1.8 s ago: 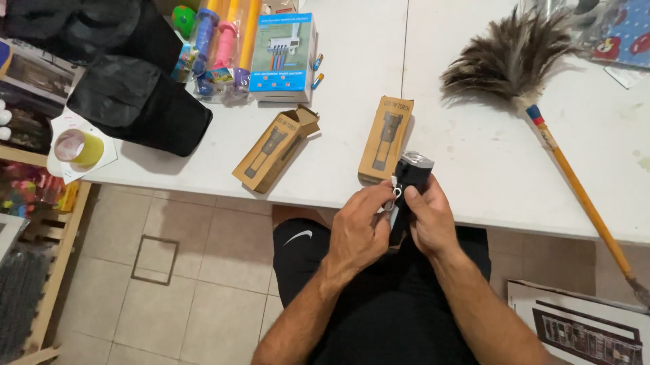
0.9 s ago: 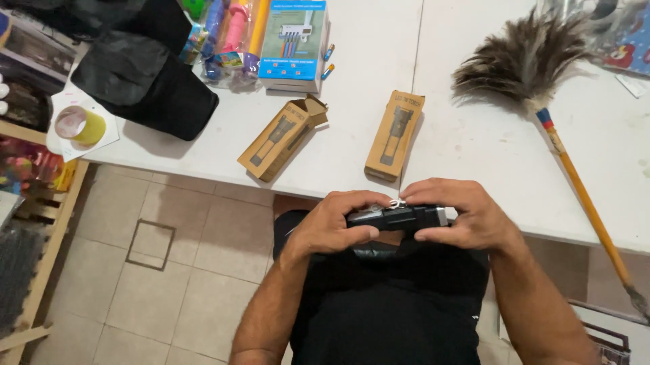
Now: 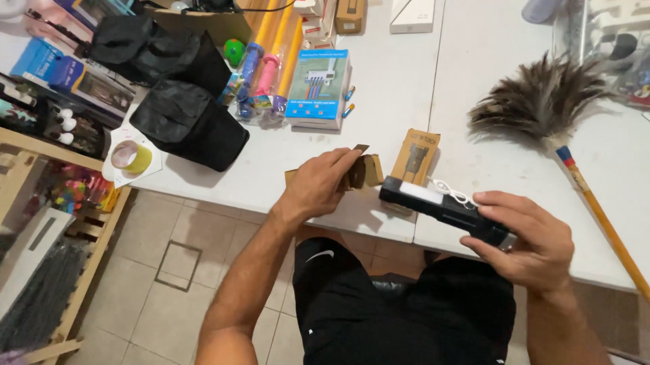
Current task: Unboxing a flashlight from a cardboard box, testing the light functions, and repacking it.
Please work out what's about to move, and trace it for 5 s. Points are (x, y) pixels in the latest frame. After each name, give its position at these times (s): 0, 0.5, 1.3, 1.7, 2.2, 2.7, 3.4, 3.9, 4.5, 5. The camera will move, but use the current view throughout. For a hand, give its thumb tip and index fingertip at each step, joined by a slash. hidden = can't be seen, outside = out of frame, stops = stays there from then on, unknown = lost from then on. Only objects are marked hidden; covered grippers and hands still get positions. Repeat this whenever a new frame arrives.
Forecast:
black flashlight with white cable: (445, 211) (404, 214) (391, 185) (361, 184) (362, 187) (358, 186) hidden hidden hidden hidden
brown cardboard flashlight box: (330, 176) (347, 189) (384, 190) (357, 194) (363, 194) (361, 193) (348, 190) (340, 198) (349, 202) (358, 203)
left hand: (340, 185)/(359, 151) (363, 200)/(381, 175) (385, 204)/(384, 160) (370, 207)/(360, 163) (359, 200)/(371, 168) (366, 201)/(363, 173) (370, 202)/(355, 162) (360, 204)/(353, 162) (355, 183)/(361, 167) (359, 206)/(368, 183)
right hand: (460, 240)/(483, 209) (428, 243)/(414, 233) (387, 212)/(393, 187) (367, 234)/(359, 188) (380, 196)/(382, 202) (375, 199)/(379, 203) (363, 199)/(361, 176) (366, 195)/(356, 185) (382, 186)/(366, 177) (378, 205)/(365, 184)

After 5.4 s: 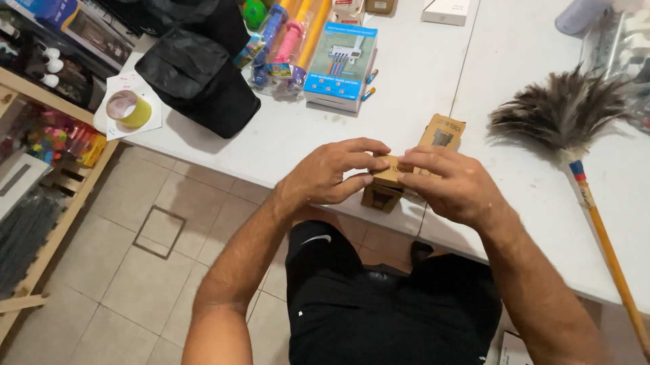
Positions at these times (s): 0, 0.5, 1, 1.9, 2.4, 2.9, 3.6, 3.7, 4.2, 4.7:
brown cardboard flashlight box: (385, 185) (383, 182) (382, 185) (383, 181) (380, 185) (386, 184) (408, 184) (404, 182) (402, 190) (371, 182)
left hand: (373, 176)/(382, 171) (375, 178)/(383, 171) (374, 180)/(376, 178) (375, 180)/(368, 181) (380, 193)/(368, 183) (392, 185)/(384, 177) (418, 192)/(400, 187) (415, 190)/(399, 186) (414, 190)/(415, 186) (377, 206)/(363, 173)
right hand: (405, 182)/(396, 180) (404, 184)/(399, 187) (397, 188)/(395, 186) (392, 186)/(399, 182) (385, 194)/(391, 187) (388, 185)/(398, 183) (389, 191)/(420, 157) (391, 192)/(419, 162) (394, 183)/(398, 176) (375, 212)/(388, 180)

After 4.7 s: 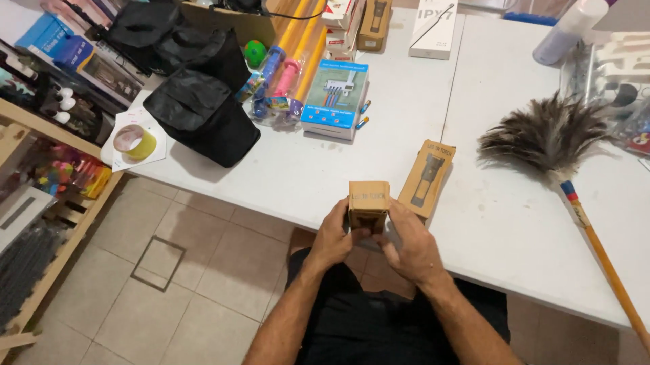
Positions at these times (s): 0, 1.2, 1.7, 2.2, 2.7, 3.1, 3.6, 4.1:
brown cardboard flashlight box: (368, 206) (280, 157) (270, 166) stops
brown cardboard flashlight box: (427, 179) (305, 165) stops
brown cardboard flashlight box: (375, 25) (375, 25) (375, 25) (391, 5) (416, 111) (426, 174) (394, 183) (406, 195)
left hand: (373, 229)/(359, 197) (309, 192)/(287, 161) (392, 68)/(380, 50) (410, 1)/(379, 13) (401, 144)/(392, 136) (410, 209)/(391, 171) (373, 208)/(400, 199) (404, 232)/(396, 198)
right hand: (372, 236)/(383, 204) (393, 185)/(394, 163) (437, 145)/(440, 141) (439, 144)/(438, 145) (446, 144)/(440, 142) (402, 204)/(416, 174) (429, 206)/(427, 184) (410, 194)/(422, 159)

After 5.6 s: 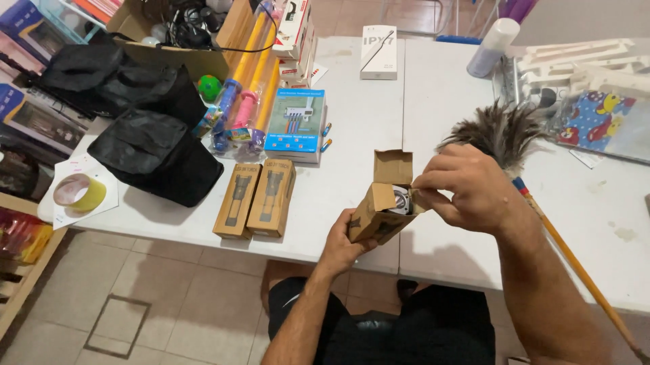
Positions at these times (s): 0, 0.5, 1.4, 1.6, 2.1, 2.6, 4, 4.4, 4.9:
brown cardboard flashlight box: (381, 208) (388, 211) (391, 220) (386, 237) (381, 231) (374, 214) (354, 191) stops
black flashlight: (400, 201) (404, 207) (414, 221) (419, 220) (424, 206) (428, 195) (405, 217) (408, 227) (411, 225)
left hand: (385, 243)/(371, 217) (388, 243)/(374, 216) (384, 255)/(378, 223) (372, 260)/(379, 227) (355, 231)/(362, 224) (353, 219)/(353, 208) (404, 244)/(403, 237) (415, 258)/(395, 231) (413, 255)/(393, 234)
right hand: (414, 190)/(418, 193) (408, 194)/(390, 195) (426, 223)/(407, 221) (426, 231)/(410, 216) (428, 238)/(405, 208) (453, 197)/(445, 174) (413, 216)/(401, 201) (425, 216)/(397, 189) (428, 212)/(394, 194)

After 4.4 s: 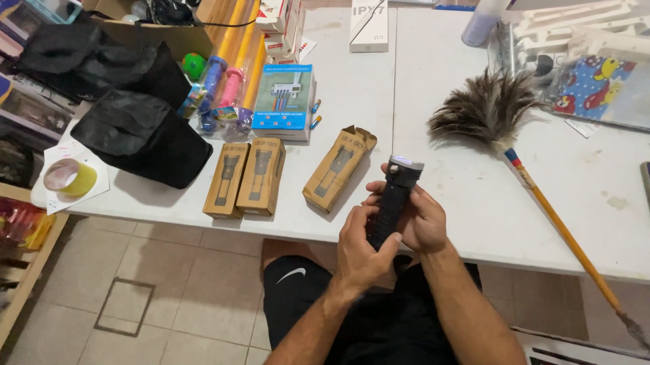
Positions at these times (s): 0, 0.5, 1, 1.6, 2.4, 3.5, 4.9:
left hand: (399, 236)/(379, 210) (397, 233)/(377, 212) (371, 214)/(390, 231) (379, 233)/(402, 248) (392, 242)/(399, 255) (384, 251)/(383, 260) (390, 253)/(390, 260)
right hand: (409, 194)/(382, 167) (413, 189)/(379, 172) (402, 202)/(387, 180) (413, 189)/(398, 181) (408, 186)/(388, 185) (392, 188)/(378, 192) (393, 185)/(381, 196)

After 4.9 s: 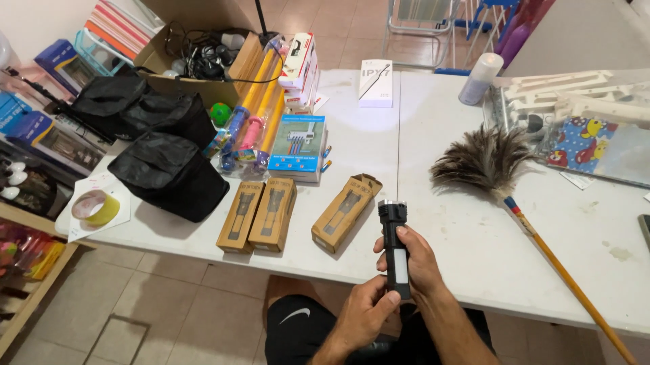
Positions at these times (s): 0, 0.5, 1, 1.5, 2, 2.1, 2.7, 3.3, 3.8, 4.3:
black flashlight: (396, 249) (397, 250) (400, 250) (400, 251) (399, 252) (398, 252) (397, 248) (399, 248) (399, 248) (385, 262)
left hand: (398, 293)/(397, 301) (397, 291)/(397, 300) (399, 293)/(399, 302) (400, 292)/(398, 301) (402, 294)/(400, 302) (400, 295)/(398, 300) (370, 278)/(380, 292) (362, 280)/(364, 263) (376, 292)/(365, 266) (394, 289)/(387, 294)
right hand: (400, 227)/(389, 237) (400, 226)/(388, 237) (405, 226)/(387, 230) (404, 226)/(387, 230) (403, 227)/(386, 233) (402, 228)/(384, 234) (409, 231)/(392, 239) (422, 255)/(400, 216) (420, 250)/(398, 216) (386, 285)/(370, 245)

